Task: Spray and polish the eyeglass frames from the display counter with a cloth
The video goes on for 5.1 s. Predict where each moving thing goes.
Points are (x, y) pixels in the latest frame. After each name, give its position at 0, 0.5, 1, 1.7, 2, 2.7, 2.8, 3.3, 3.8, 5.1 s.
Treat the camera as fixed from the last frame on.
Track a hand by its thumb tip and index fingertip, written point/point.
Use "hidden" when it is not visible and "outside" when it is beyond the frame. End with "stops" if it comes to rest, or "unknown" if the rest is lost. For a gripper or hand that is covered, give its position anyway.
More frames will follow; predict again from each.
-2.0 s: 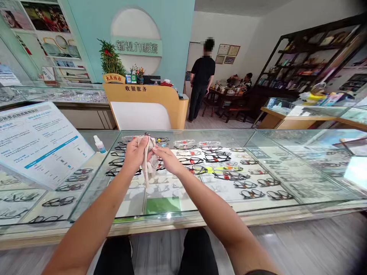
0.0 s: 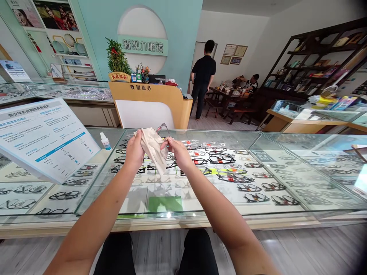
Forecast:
beige cleaning cloth: (154, 148) (150, 141) (156, 137) (162, 138) (162, 146) (150, 152) (141, 147) (104, 167) (73, 185) (73, 185)
clear-framed eyeglasses: (162, 132) (163, 131) (162, 139) (167, 136) (173, 133) (179, 132) (179, 131) (177, 130) (173, 131) (172, 152)
left hand: (141, 127)/(146, 133) (138, 127)/(144, 130) (156, 139)/(162, 145) (163, 142)/(171, 143) (161, 139)/(171, 139) (146, 130)/(152, 137) (140, 130)/(146, 137) (99, 165)/(101, 153) (114, 148)/(121, 141) (166, 154)/(160, 132)
right hand: (167, 136)/(162, 149) (163, 143)/(159, 147) (157, 150)/(161, 153) (162, 145)/(162, 151) (174, 137)/(166, 144) (179, 132)/(168, 141) (177, 132)/(168, 141) (175, 132)/(166, 140) (174, 132)/(166, 142) (172, 148)/(172, 161)

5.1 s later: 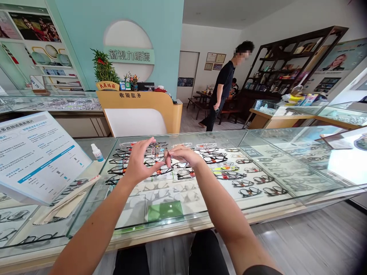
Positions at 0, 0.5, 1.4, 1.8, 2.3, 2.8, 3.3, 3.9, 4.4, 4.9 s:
clear-framed eyeglasses: (167, 157) (162, 149) (148, 94) (153, 99) (153, 100) (152, 100) (156, 100) (156, 102) stops
left hand: (162, 160)/(155, 139) (159, 154)/(145, 139) (143, 108)/(117, 83) (145, 110)/(126, 88) (144, 110)/(128, 91) (146, 109)/(128, 92) (151, 110)/(129, 92) (158, 112)/(130, 94) stops
right hand: (167, 153)/(168, 166) (180, 132)/(173, 140) (165, 108)/(171, 82) (168, 110)/(174, 91) (167, 110)/(171, 96) (167, 110)/(168, 97) (170, 109)/(170, 101) (169, 109)/(168, 104) (169, 110)/(167, 103) (168, 110)/(167, 109)

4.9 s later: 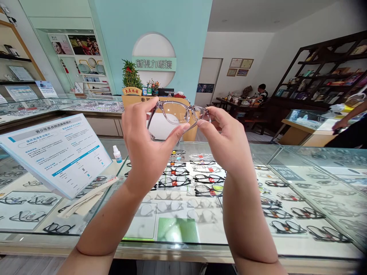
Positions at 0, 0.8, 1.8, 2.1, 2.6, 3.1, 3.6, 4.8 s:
clear-framed eyeglasses: (185, 114) (184, 113) (182, 105) (182, 105) (181, 106) (180, 106) (179, 107) (174, 122)
left hand: (190, 125)/(160, 100) (188, 125)/(162, 99) (171, 116)/(155, 97) (171, 115)/(155, 98) (171, 115)/(156, 99) (170, 115)/(156, 99) (170, 115)/(153, 98) (167, 136)/(141, 106)
right hand: (198, 120)/(195, 119) (198, 121)/(197, 116) (194, 117)/(207, 91) (194, 116)/(206, 91) (193, 117)/(205, 93) (192, 118)/(204, 93) (194, 119)/(202, 96) (211, 124)/(202, 111)

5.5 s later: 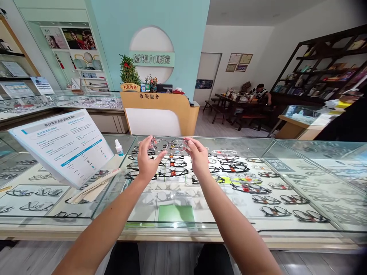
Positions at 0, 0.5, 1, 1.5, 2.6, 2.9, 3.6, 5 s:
clear-framed eyeglasses: (170, 146) (168, 146) (169, 147) (170, 148) (170, 148) (170, 151) (171, 154) (178, 179)
left hand: (165, 151)/(152, 137) (165, 153)/(151, 137) (166, 152)/(152, 137) (167, 153)/(153, 138) (167, 153)/(157, 138) (171, 158)/(164, 140) (172, 159)/(163, 139) (179, 181)/(175, 182)
right hand: (188, 140)/(185, 139) (189, 141)/(184, 140) (189, 141)/(183, 140) (188, 141)/(184, 141) (186, 145)/(181, 145) (178, 152)/(176, 154) (178, 152)/(177, 155) (217, 131)/(219, 149)

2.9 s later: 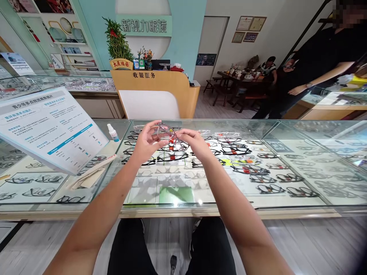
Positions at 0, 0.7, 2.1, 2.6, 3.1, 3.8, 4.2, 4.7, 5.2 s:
clear-framed eyeglasses: (167, 134) (169, 137) (176, 164) (175, 166) stops
black-framed eyeglasses with red tag: (172, 157) (172, 157) (172, 157) (172, 157) (175, 156) (170, 136) (169, 136) (169, 134) (169, 137)
left hand: (169, 142)/(161, 123) (170, 143)/(160, 122) (178, 165)/(174, 166) (176, 167)/(173, 168) (174, 157)/(171, 157) (168, 135)/(165, 135) (169, 136)/(165, 137) (168, 134)/(164, 136) (170, 138)/(166, 139)
right hand: (176, 135)/(174, 138) (177, 135)/(176, 138) (223, 109)/(222, 131) (214, 110)/(217, 131) (204, 113)/(210, 133) (169, 137)/(174, 140) (167, 140)/(171, 143) (172, 134)/(175, 140) (193, 121)/(196, 117)

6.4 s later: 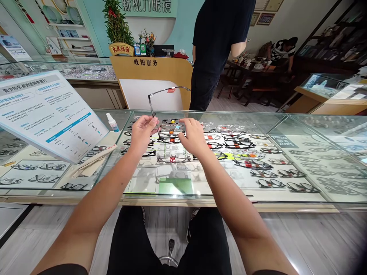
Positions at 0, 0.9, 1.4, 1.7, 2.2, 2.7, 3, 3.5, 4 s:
black-framed eyeglasses with red tag: (155, 112) (177, 118) (178, 117) (180, 116) (179, 116) (181, 115) (175, 116) (168, 122) (172, 121)
small white spray bottle: (112, 122) (112, 122) (112, 122) (108, 119) (112, 120) (109, 112) (140, 121) (152, 125) (154, 124)
left hand: (159, 118)/(154, 122) (158, 124)/(156, 117) (108, 118)/(104, 111) (106, 122)/(100, 112) (119, 122)/(109, 117) (120, 114)/(115, 111) (127, 100)/(143, 120) (152, 112)/(157, 126) (154, 114)/(157, 126)
right hand: (181, 132)/(178, 122) (166, 133)/(166, 126) (170, 129)/(170, 122) (171, 129)/(171, 121) (171, 130)/(169, 123) (171, 127)/(171, 122) (168, 128)/(167, 131) (162, 135)/(158, 138) (168, 129)/(162, 131)

